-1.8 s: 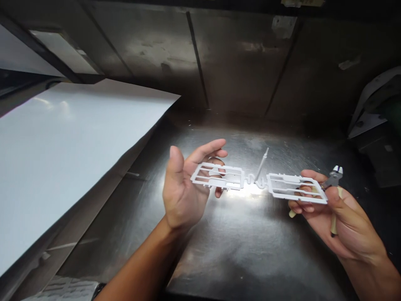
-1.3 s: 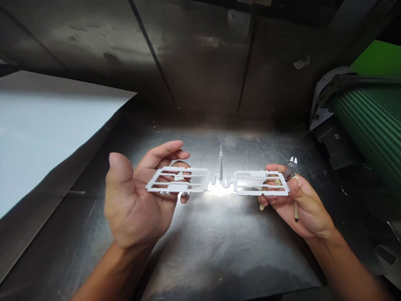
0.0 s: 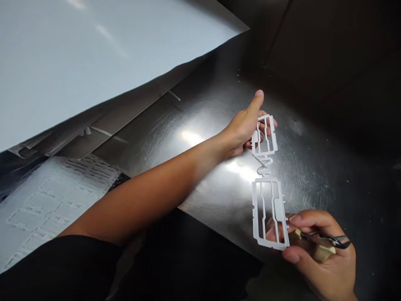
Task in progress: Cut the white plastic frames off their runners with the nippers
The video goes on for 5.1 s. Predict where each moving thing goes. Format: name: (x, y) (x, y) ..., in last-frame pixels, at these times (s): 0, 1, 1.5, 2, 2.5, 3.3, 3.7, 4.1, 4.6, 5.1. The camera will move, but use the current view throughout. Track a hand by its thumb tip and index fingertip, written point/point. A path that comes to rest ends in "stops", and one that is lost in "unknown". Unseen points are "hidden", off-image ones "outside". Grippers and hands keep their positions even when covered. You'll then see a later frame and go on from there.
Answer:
white plastic frame: (264, 135) (267, 137) (263, 133) (264, 126) (270, 146) (274, 150) (278, 139) (276, 133) (269, 129) (271, 129)
white plastic frame: (270, 213) (276, 206) (265, 203) (268, 196) (248, 223) (253, 239) (297, 239) (322, 182) (324, 180) (326, 181)
nippers with cream handles: (327, 243) (337, 235) (315, 231) (303, 207) (283, 247) (297, 258) (356, 249) (365, 186) (359, 184) (367, 187)
left hand: (265, 85)/(279, 119) (268, 90)/(272, 124) (263, 84)/(272, 123) (247, 60)/(284, 107) (292, 75)/(305, 128) (310, 78)/(312, 135) (278, 73)/(296, 125) (280, 55)/(295, 111) (287, 26)/(298, 116) (301, 50)/(290, 117)
right hand: (281, 248)/(294, 228) (291, 237)/(296, 219) (274, 228)/(280, 216) (277, 212)/(282, 206) (253, 251)/(262, 253) (262, 270)/(275, 268) (334, 277)/(323, 260) (338, 184)/(337, 183) (337, 182)/(334, 183) (339, 183)/(339, 183)

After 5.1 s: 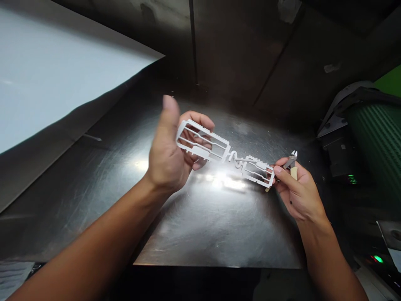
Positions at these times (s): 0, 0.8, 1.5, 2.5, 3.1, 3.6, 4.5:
white plastic frame: (202, 142) (221, 142) (239, 167) (238, 170) (220, 189) (204, 207) (204, 207)
white plastic frame: (258, 171) (275, 136) (316, 163) (309, 165) (261, 175) (239, 144) (242, 162)
nippers with cream handles: (291, 162) (295, 172) (271, 178) (269, 178) (230, 203) (244, 192) (293, 171)
left hand: (171, 79)/(210, 128) (219, 149)/(225, 133) (248, 171)/(253, 155) (249, 173)/(254, 159) (256, 182)/(255, 172) (250, 156)/(227, 152) (244, 157)/(235, 158)
right hand: (274, 166)/(277, 166) (306, 158)/(284, 165) (269, 180)/(264, 195) (268, 181)/(270, 197) (222, 213)/(231, 209) (237, 199)/(243, 196) (275, 168)/(278, 161)

